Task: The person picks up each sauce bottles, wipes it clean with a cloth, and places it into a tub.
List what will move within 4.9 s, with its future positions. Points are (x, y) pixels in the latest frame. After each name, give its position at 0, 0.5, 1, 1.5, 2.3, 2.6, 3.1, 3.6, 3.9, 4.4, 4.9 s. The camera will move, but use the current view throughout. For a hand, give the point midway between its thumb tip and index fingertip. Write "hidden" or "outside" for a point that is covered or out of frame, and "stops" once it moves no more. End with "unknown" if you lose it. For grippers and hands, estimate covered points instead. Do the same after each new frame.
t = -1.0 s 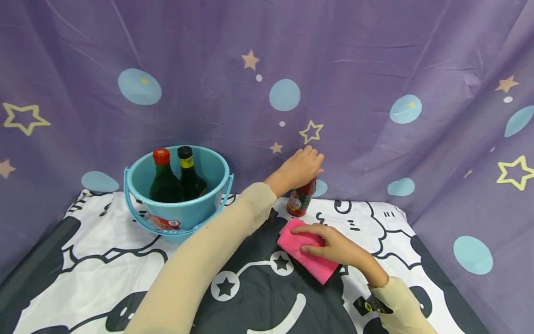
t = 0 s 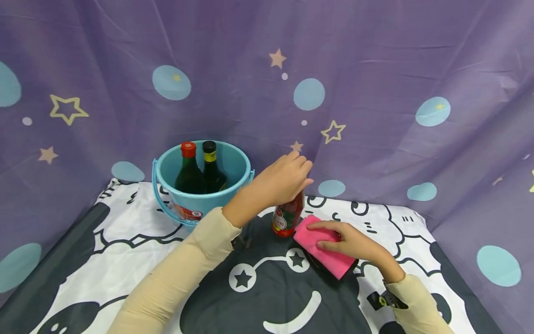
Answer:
red sauce bottle with yellow cap: (290, 210) (280, 217) (279, 217) (280, 214) (276, 218) (276, 218) (277, 216) (274, 212) (271, 209) stops
pink cloth with black trim: (324, 248) (323, 246) (324, 244) (333, 195) (308, 203) (307, 210) (308, 210) (305, 214) (302, 217) (303, 224) (303, 228)
left hand: (304, 176) (291, 185) (291, 183) (287, 182) (284, 180) (288, 180) (287, 179) (285, 177) (281, 176) stops
right hand: (306, 238) (306, 235) (307, 231) (331, 183) (302, 191) (301, 201) (299, 204) (295, 208) (291, 213) (292, 218) (292, 224)

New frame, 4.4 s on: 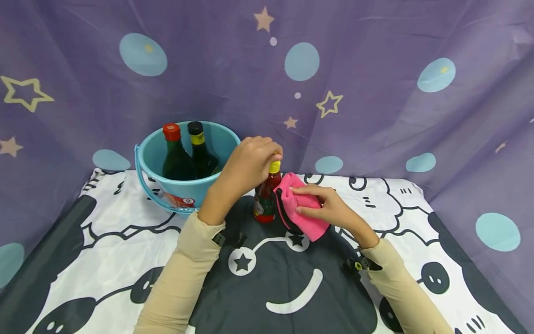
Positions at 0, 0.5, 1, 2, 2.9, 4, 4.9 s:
pink cloth with black trim: (301, 207) (301, 211) (302, 223) (306, 222) (323, 177) (295, 199) (296, 209)
right hand: (289, 201) (289, 207) (286, 221) (291, 218) (318, 172) (283, 194) (282, 207)

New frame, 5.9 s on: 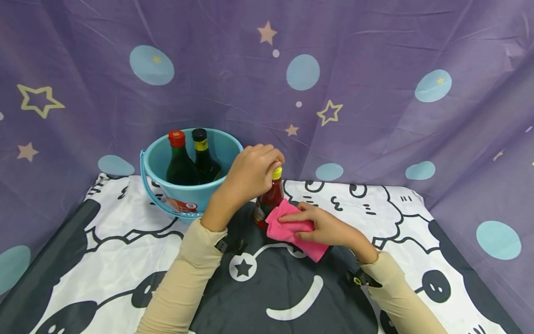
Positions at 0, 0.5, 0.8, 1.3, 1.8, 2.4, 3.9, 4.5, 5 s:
pink cloth with black trim: (296, 230) (297, 236) (297, 236) (298, 237) (314, 212) (320, 177) (294, 195) (295, 202) (296, 204)
right hand: (281, 229) (281, 235) (281, 236) (284, 240) (302, 211) (320, 169) (285, 188) (286, 196) (286, 199)

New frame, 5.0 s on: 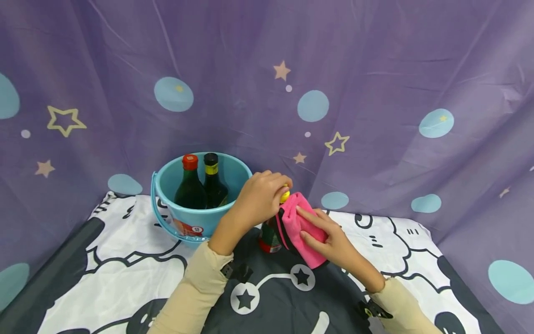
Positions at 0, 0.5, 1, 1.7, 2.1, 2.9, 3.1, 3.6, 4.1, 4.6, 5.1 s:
pink cloth with black trim: (303, 229) (302, 233) (303, 244) (300, 260) (300, 262) (299, 266) (300, 266) (310, 260) (331, 217) (314, 211) (307, 217)
right hand: (293, 224) (292, 227) (292, 239) (288, 254) (287, 258) (283, 261) (284, 262) (294, 254) (321, 208) (310, 200) (299, 206)

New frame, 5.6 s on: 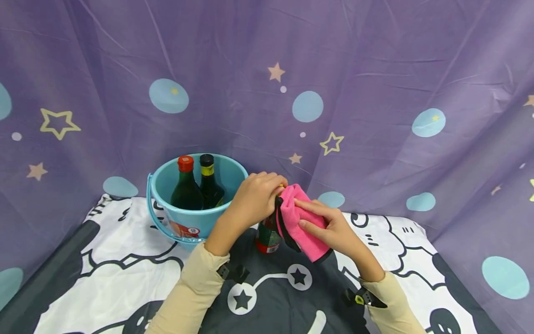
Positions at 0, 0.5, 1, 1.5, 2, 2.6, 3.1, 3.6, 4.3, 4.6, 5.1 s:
pink cloth with black trim: (302, 223) (302, 224) (302, 226) (301, 231) (300, 237) (302, 240) (301, 246) (300, 253) (297, 260) (298, 259) (309, 249)
right hand: (292, 215) (290, 216) (291, 218) (290, 224) (289, 231) (289, 236) (288, 244) (285, 250) (283, 256) (283, 257) (294, 243)

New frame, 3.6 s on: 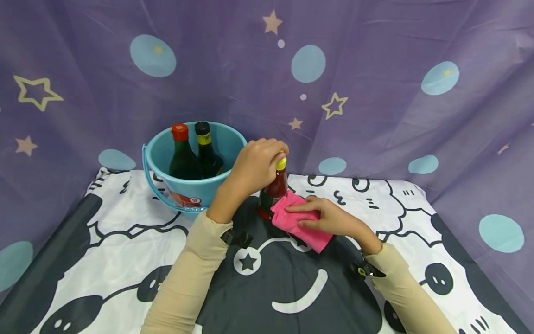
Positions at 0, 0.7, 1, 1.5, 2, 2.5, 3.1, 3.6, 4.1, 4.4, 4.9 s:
pink cloth with black trim: (301, 222) (299, 229) (299, 228) (311, 218) (325, 180) (324, 171) (301, 182) (297, 183) (297, 191) (297, 197) (299, 202)
left hand: (280, 155) (278, 156) (279, 155) (277, 157) (276, 156) (275, 155) (273, 151) (268, 152) (272, 154) stops
right hand: (287, 219) (285, 225) (284, 226) (295, 212) (315, 172) (321, 161) (293, 170) (285, 175) (285, 184) (284, 190) (285, 196)

